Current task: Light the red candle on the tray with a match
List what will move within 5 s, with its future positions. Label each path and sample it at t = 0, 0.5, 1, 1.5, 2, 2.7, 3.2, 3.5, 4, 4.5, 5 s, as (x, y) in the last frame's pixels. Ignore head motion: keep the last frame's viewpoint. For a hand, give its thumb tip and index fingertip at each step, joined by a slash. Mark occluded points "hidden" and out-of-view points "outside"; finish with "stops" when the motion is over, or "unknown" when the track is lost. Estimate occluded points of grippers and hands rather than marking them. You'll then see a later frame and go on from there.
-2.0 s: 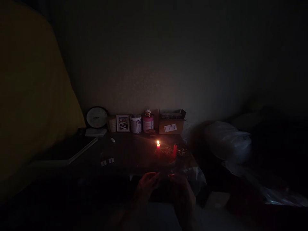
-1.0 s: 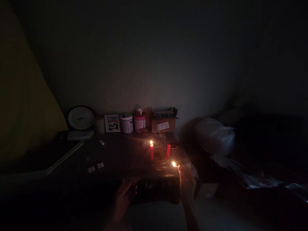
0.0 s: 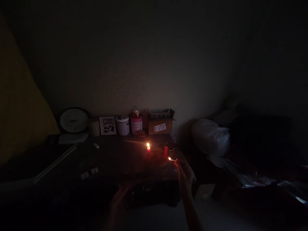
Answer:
wooden match: (173, 160) (172, 150) (171, 146) (169, 147) (169, 147) (168, 147) (170, 146) (187, 143) (185, 156) (180, 157) hidden
left hand: (128, 188)/(128, 185) (128, 187)/(129, 185) (128, 185)/(129, 183) (129, 186)/(129, 184) (129, 185)/(129, 184) (127, 185)/(128, 185) (128, 186)/(129, 184) (129, 186)/(130, 185) (127, 186)/(129, 186) (150, 185)/(151, 181) (148, 184)/(150, 182)
right hand: (177, 163)/(177, 161) (177, 154)/(176, 153) (176, 148)/(175, 149) (175, 148)/(173, 149) (173, 148)/(173, 149) (173, 148)/(172, 149) (175, 147)/(174, 149) (188, 146)/(185, 149) (187, 155)/(187, 157) (182, 156)/(182, 157) (178, 148)/(178, 149)

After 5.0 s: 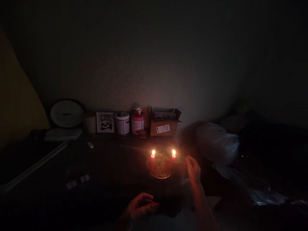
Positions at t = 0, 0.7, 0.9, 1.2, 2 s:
small matchbox: (153, 205) (145, 203) (144, 203) (145, 203) (147, 206)
left hand: (151, 203)/(152, 199) (147, 206)/(147, 198) stops
right hand: (186, 157)/(185, 157) (148, 206)/(148, 207) (148, 207)/(147, 207) (147, 210)/(146, 205) (149, 213)/(147, 206)

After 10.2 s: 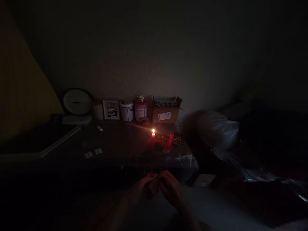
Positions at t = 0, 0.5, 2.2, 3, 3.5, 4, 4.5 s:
small matchbox: (154, 185) (153, 186) hidden (153, 176) (152, 174) (152, 172) (153, 176)
wooden match: hidden hidden hidden (167, 167) (163, 168) (158, 171) hidden
right hand: (161, 182)/(159, 184) (161, 182)/(160, 183) (160, 177)/(159, 176) (167, 171)/(168, 169) (166, 172)/(164, 169) (161, 176)/(160, 170) (155, 184)/(157, 167)

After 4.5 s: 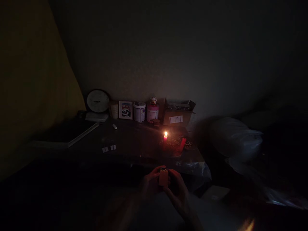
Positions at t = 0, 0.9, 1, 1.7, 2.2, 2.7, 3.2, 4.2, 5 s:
small matchbox: (163, 178) (165, 177) (166, 176) (167, 176) (164, 172) (165, 174) (166, 174) (173, 179) (169, 172)
wooden match: hidden hidden hidden hidden hidden (179, 173) (176, 172) (194, 142) (187, 155)
left hand: (160, 173)/(164, 167) (161, 172)/(165, 173) (161, 171)/(164, 171) (166, 179)/(167, 170) (164, 175)/(163, 168) (165, 177)/(164, 169) (166, 174)/(166, 171) (172, 178)/(172, 175) (170, 170)/(169, 169)
right hand: (166, 187)/(168, 170) (167, 184)/(168, 174) (167, 182)/(169, 174) (168, 180)/(170, 174) (178, 175)/(177, 171) (181, 173)/(179, 170) (179, 173)/(176, 172) (197, 143)/(195, 142) unknown

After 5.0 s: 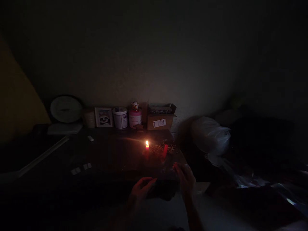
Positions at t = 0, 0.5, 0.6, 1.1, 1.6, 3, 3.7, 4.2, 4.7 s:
small matchbox: (153, 183) (157, 180) (157, 180) (157, 178) (157, 179) (155, 179) (155, 181) (146, 182) (128, 186)
wooden match: (169, 162) (163, 178) (163, 178) (170, 174) (163, 177) (163, 175) (164, 177) (171, 171) (174, 170)
left hand: (154, 181)/(153, 179) (157, 180)/(156, 179) (156, 179)/(156, 179) (156, 178)/(156, 177) (156, 179)/(156, 178) (154, 179)/(154, 178) (155, 180)/(154, 180) (146, 181)/(145, 181) (126, 185)/(125, 185)

